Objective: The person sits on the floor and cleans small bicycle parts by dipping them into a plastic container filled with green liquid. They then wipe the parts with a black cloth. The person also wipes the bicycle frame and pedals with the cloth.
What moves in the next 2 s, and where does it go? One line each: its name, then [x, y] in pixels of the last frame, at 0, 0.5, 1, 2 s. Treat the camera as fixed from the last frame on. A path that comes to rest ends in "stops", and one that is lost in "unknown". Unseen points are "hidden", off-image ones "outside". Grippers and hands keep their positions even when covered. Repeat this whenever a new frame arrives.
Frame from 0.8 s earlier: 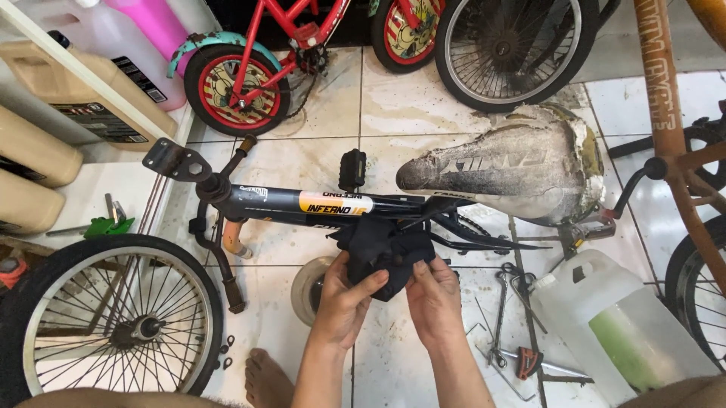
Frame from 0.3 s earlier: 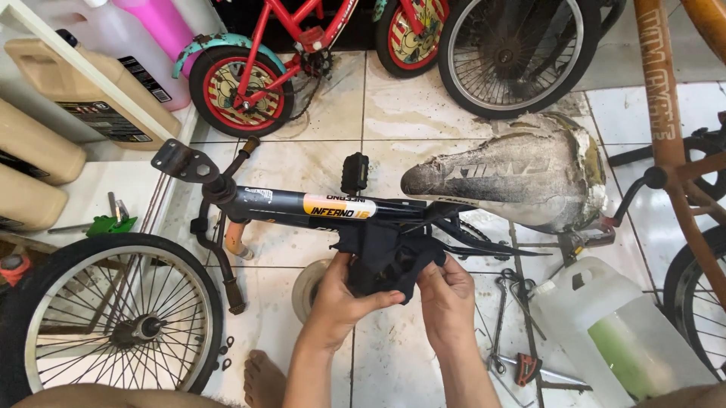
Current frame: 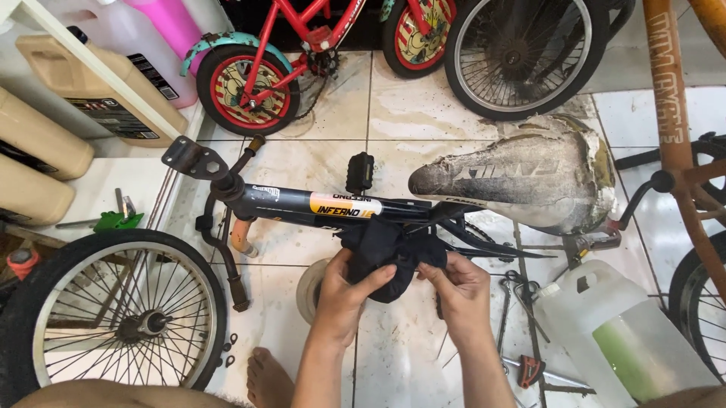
black cloth: [391, 260] [391, 261] [397, 271] [405, 266]

